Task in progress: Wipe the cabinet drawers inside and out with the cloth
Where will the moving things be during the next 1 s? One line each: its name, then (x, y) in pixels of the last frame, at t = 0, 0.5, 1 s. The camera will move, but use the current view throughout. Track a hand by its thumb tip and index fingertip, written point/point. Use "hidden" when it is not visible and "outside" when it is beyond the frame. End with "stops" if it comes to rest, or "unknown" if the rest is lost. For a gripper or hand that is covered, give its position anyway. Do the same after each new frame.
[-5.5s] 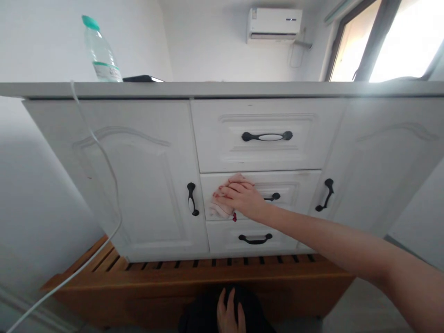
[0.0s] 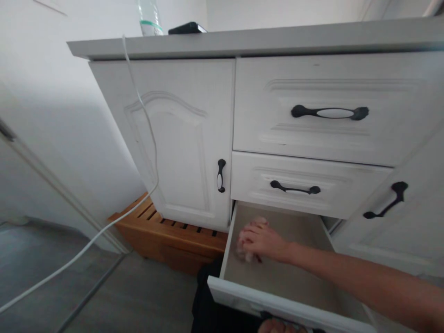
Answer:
pink patterned cloth: (250, 240) (276, 229) (299, 219)

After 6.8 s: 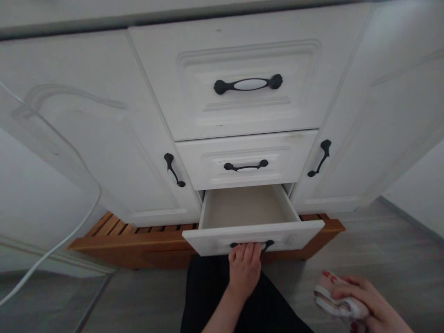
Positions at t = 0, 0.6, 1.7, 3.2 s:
pink patterned cloth: (336, 298) (306, 249) (214, 200) (209, 201)
white drawer with black handle: (253, 240) (245, 202) stops
left hand: (256, 255)/(260, 245) (246, 218)/(252, 204) (228, 259)/(229, 248) (229, 262)/(230, 249)
right hand: (351, 309)/(335, 297) (318, 253)/(307, 236) (208, 210)/(201, 208) (212, 201)/(201, 195)

